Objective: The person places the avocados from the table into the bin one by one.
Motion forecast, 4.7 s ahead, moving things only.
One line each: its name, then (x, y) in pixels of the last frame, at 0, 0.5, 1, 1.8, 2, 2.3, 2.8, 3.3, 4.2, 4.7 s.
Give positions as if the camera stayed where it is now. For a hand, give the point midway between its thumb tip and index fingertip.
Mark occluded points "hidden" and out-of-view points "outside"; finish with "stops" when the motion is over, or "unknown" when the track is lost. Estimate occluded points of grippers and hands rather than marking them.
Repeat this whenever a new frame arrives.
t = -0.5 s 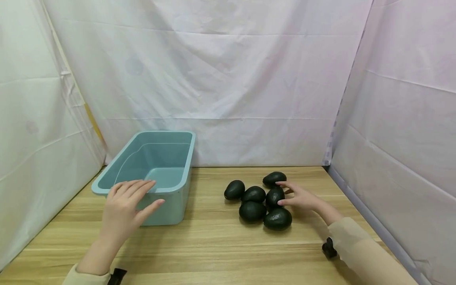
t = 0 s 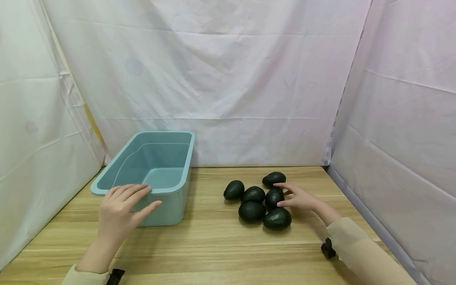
dark green avocado: (274, 198) (274, 198) (274, 198) (274, 198) (274, 198) (275, 198) (275, 199) (276, 200) (278, 191) (276, 186)
right hand: (277, 195) (278, 195) (278, 196) (277, 196) (277, 196) (277, 196) (276, 197) (276, 198) (278, 189) (276, 183)

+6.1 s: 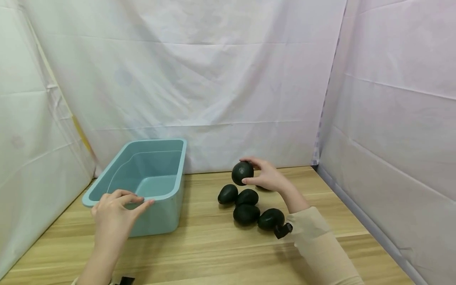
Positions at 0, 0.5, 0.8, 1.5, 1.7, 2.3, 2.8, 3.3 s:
dark green avocado: (242, 173) (232, 169) (227, 168) (213, 167) (210, 166) (195, 166) (182, 162) (171, 167)
right hand: (241, 171) (230, 166) (226, 165) (211, 163) (207, 162) (192, 163) (177, 160) (166, 166)

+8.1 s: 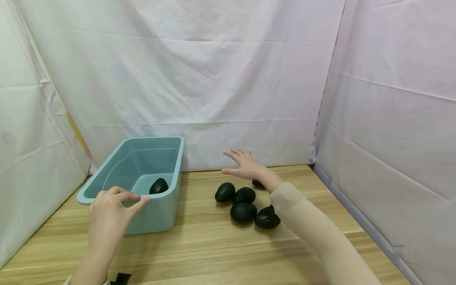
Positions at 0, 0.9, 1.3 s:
right hand: (223, 161) (254, 166) (259, 168)

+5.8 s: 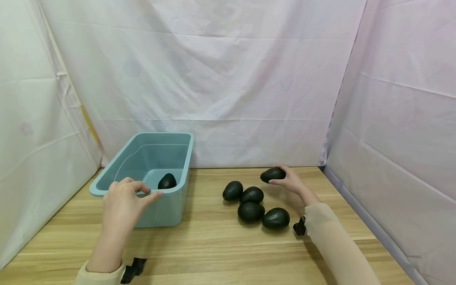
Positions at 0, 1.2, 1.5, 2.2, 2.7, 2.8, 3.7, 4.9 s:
dark green avocado: (273, 175) (271, 171) (270, 170) (266, 165) (261, 162) (260, 161) (243, 156) (222, 155)
right hand: (272, 174) (269, 171) (268, 169) (264, 164) (260, 161) (259, 159) (242, 154) (220, 153)

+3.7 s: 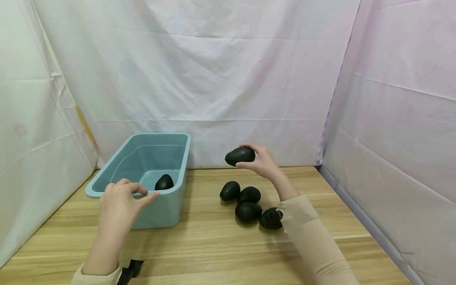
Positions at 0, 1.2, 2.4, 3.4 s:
dark green avocado: (240, 156) (219, 155) (196, 157) (176, 165)
right hand: (239, 155) (217, 154) (193, 156) (172, 164)

